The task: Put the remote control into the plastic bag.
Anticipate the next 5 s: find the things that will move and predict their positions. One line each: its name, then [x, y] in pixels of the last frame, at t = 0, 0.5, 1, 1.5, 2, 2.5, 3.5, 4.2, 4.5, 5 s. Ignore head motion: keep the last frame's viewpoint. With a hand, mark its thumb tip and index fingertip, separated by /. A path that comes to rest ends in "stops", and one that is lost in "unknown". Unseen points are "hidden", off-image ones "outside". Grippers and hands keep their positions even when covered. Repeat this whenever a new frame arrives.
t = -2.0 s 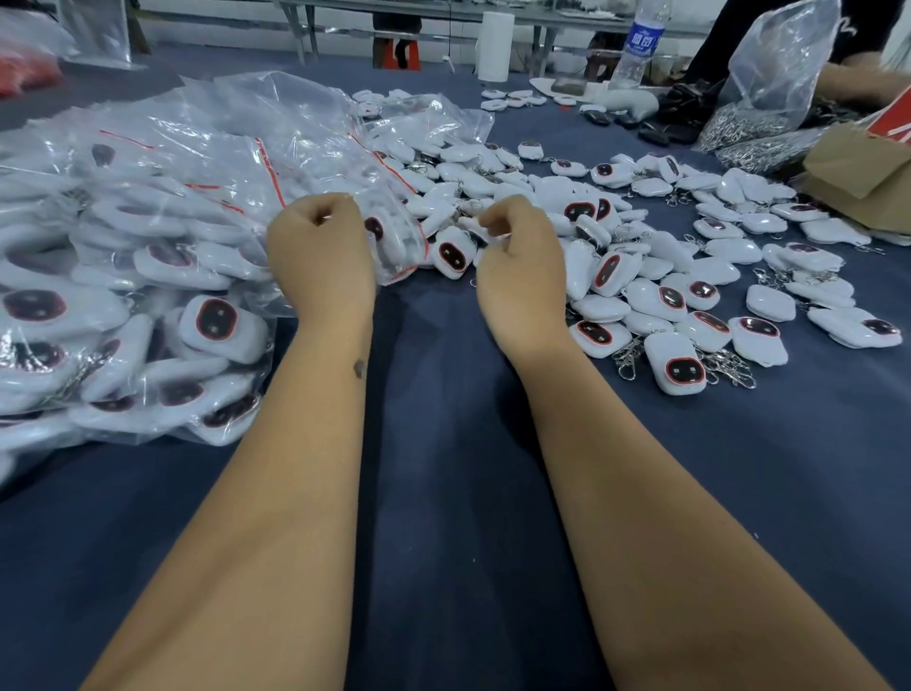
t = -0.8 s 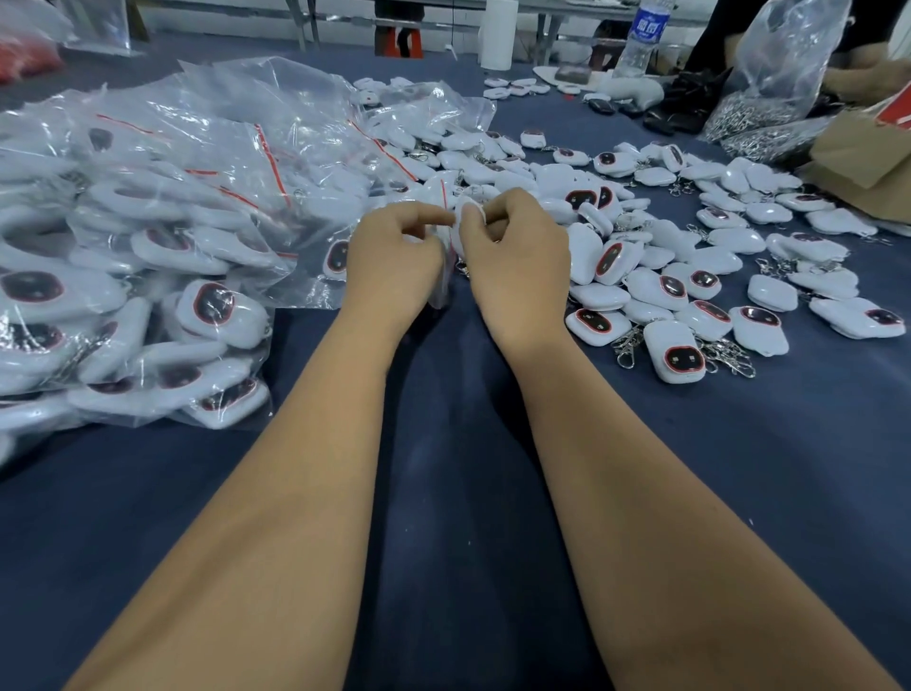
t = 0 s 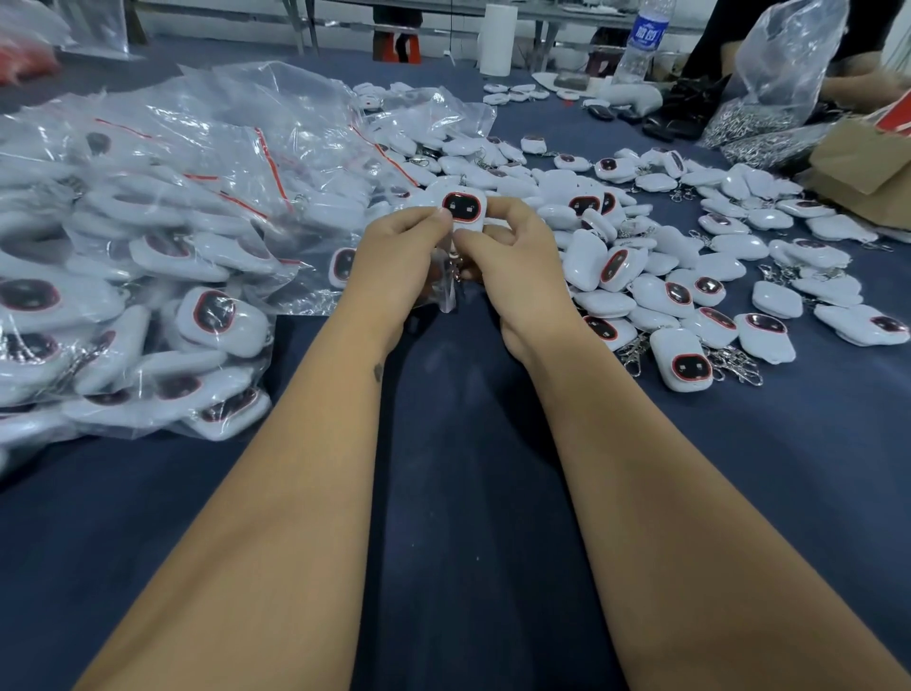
clear zip bag with red seal: [363, 252] [362, 254] [360, 252] [360, 253] [353, 248] [340, 240] [348, 247] [344, 262] stops
white key fob remote: [460, 214] [462, 227] [463, 234] [462, 233] [495, 190] [448, 203] hidden hidden hidden hidden
white key fob remote: hidden hidden hidden hidden hidden hidden [464, 238] [478, 221] [474, 234] [468, 236]
left hand: [443, 213]/[460, 223] [449, 229]/[462, 242] [451, 226]/[455, 231] [457, 225]/[458, 232] [431, 240]/[436, 203] [420, 195]/[428, 176] [393, 245]/[412, 226] [412, 241]/[442, 220] [433, 237]/[457, 228] [448, 232]/[459, 245]
right hand: [456, 242]/[460, 212] [459, 240]/[457, 216] [465, 227]/[458, 215] [470, 238]/[458, 218] [487, 209]/[501, 193] [434, 228]/[426, 245] [468, 262]/[474, 199] [451, 223]/[463, 203] [459, 251]/[470, 214] [449, 254]/[460, 224]

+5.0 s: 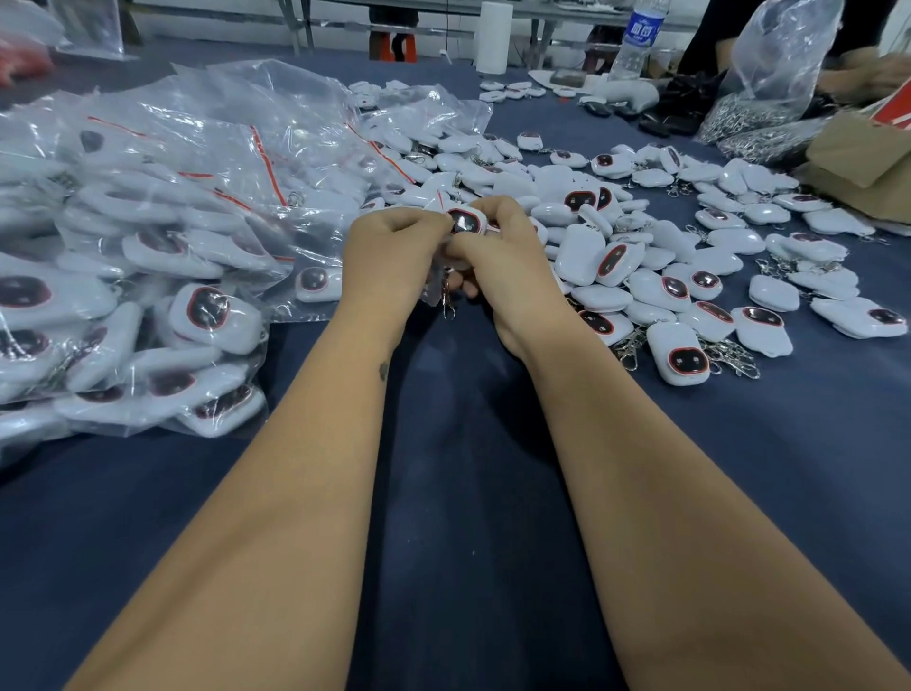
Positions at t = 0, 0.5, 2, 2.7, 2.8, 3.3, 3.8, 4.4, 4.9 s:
clear zip bag with red seal: [342, 256] [344, 255] [332, 257] [329, 242] [329, 238] [346, 196] [338, 241] [345, 249] [346, 247]
white key fob remote: [464, 231] [458, 229] [482, 191] hidden hidden hidden hidden hidden hidden
white key fob remote: hidden hidden hidden hidden hidden [454, 233] [454, 233] [473, 226] [459, 207]
left hand: [444, 227]/[455, 240] [450, 231]/[451, 251] [420, 227]/[426, 207] [433, 207]/[456, 181] [437, 205]/[461, 183] [309, 173]/[313, 142] [392, 228]/[418, 210] [422, 241]/[458, 219] [452, 215]/[458, 239]
right hand: [446, 249]/[456, 219] [459, 227]/[444, 215] [472, 213]/[490, 201] [432, 254]/[438, 230] [440, 239]/[449, 222] [496, 257]/[467, 210] [439, 266]/[454, 231] [473, 217]/[475, 200] [463, 226]/[452, 201]

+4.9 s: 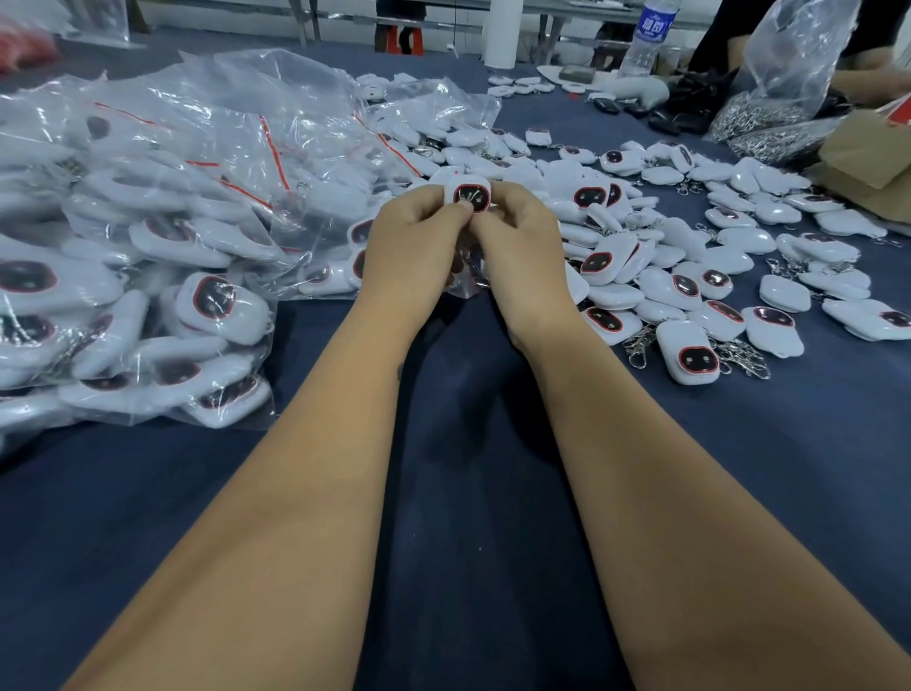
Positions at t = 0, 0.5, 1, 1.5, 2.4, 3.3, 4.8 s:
white key fob remote: [468, 201] [471, 207] [470, 211] [470, 210] [493, 191] hidden hidden
white key fob remote: hidden hidden hidden hidden hidden [539, 238] [469, 204]
left hand: [461, 209]/[466, 233] [465, 208]/[461, 232] [461, 210]/[459, 223] [460, 204]/[463, 219] [449, 213]/[438, 177] [438, 192]/[469, 177] [453, 222]/[463, 240]
right hand: [472, 220]/[461, 195] [463, 223]/[468, 200] [474, 214]/[462, 204] [475, 213]/[466, 205] [494, 198]/[500, 192] [452, 252]/[439, 262] [460, 233]/[460, 176]

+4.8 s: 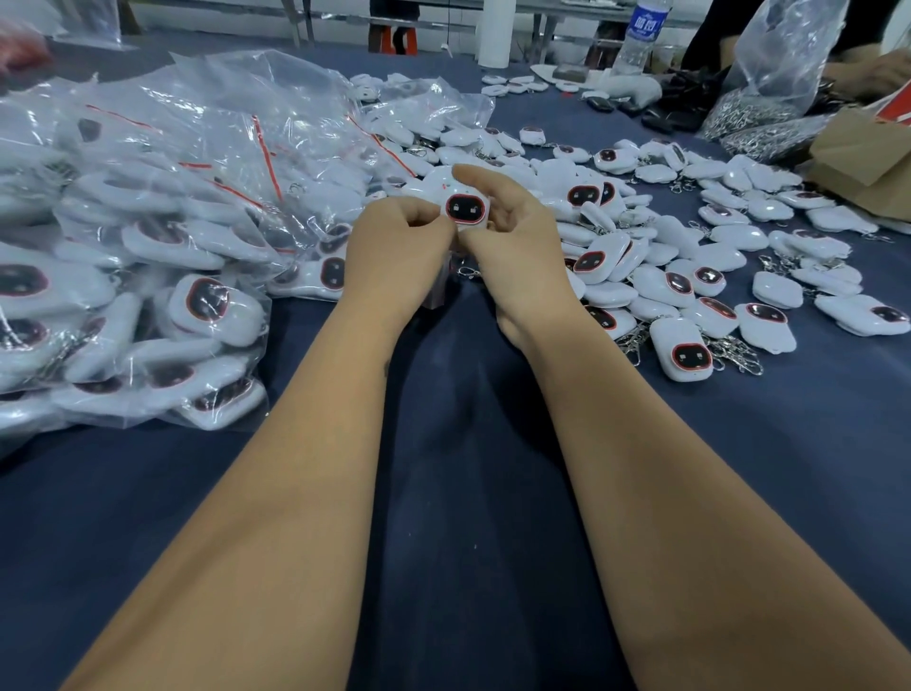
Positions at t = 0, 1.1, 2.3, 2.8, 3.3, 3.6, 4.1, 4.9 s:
clear zip bag with red seal: [344, 242] [346, 242] [329, 234] [323, 229] [342, 238] stops
white key fob remote: hidden hidden hidden hidden [479, 231] [481, 221] [469, 200] [459, 187]
left hand: [446, 221]/[457, 239] [454, 213]/[456, 239] [417, 201]/[411, 144] [411, 187]/[419, 139] [424, 221]/[452, 203] [429, 227]/[461, 208] [467, 214]/[476, 214] [446, 208]/[455, 231]
right hand: [454, 232]/[453, 175] [471, 227]/[457, 196] [466, 204]/[478, 190] [424, 241]/[410, 253] [484, 259]/[488, 228] [490, 234]/[492, 212] [494, 203]/[481, 187] [464, 212]/[462, 195]

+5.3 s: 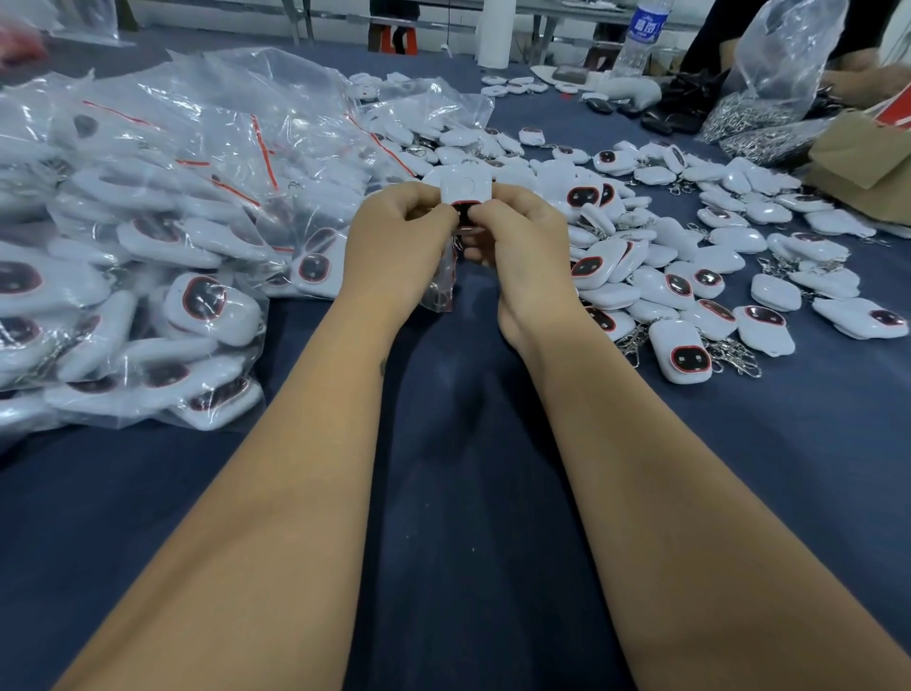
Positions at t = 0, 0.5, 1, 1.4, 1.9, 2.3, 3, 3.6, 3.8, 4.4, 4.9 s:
clear zip bag with red seal: [342, 238] [342, 237] [342, 238] [343, 238] [344, 237] [336, 234] [329, 236] [333, 241] [334, 240] [338, 180] [340, 221]
white key fob remote: [465, 194] [475, 216] [472, 203] [470, 204] [466, 203] [478, 211] [437, 243] hidden hidden hidden hidden
metal keychain clasp: hidden hidden hidden hidden hidden hidden hidden hidden [461, 252] [499, 334] [499, 334]
left hand: [454, 212]/[469, 214] [452, 214]/[460, 232] [456, 220]/[463, 232] [439, 219]/[458, 222] [452, 220]/[468, 227] [440, 216]/[443, 185] [421, 212]/[445, 185] [431, 244]/[453, 233] [420, 243]/[447, 235] [287, 157]/[305, 113] [390, 183]/[424, 156]
right hand: [468, 218]/[460, 196] [477, 213]/[482, 215] [475, 222]/[470, 214] [465, 220]/[453, 200] [470, 225]/[456, 213] [486, 208]/[485, 194] [442, 260]/[426, 250] [461, 295]/[456, 299] [486, 259]/[464, 261] [528, 250]/[502, 209] [427, 271]/[444, 254]

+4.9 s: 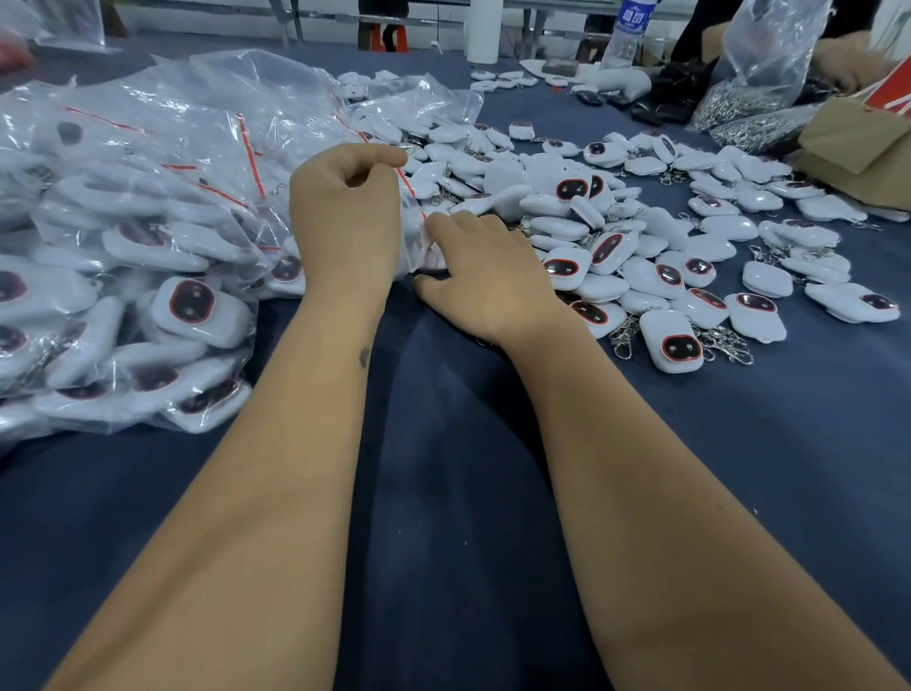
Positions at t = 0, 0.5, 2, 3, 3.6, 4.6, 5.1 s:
white key fob remote: [472, 214] [464, 202] [449, 224] [451, 225] [498, 205] hidden hidden
left hand: [376, 181]/[409, 153] [414, 226]/[437, 215] [433, 237]/[443, 246] [438, 226]/[419, 262] [459, 239]/[437, 225] [421, 195]/[433, 192] [386, 240]/[381, 192]
right hand: [418, 268]/[434, 251] [489, 195]/[469, 178] [454, 225]/[438, 195] [459, 250]/[439, 220] [499, 220]/[509, 201] [448, 247]/[435, 246] [525, 230]/[527, 172]

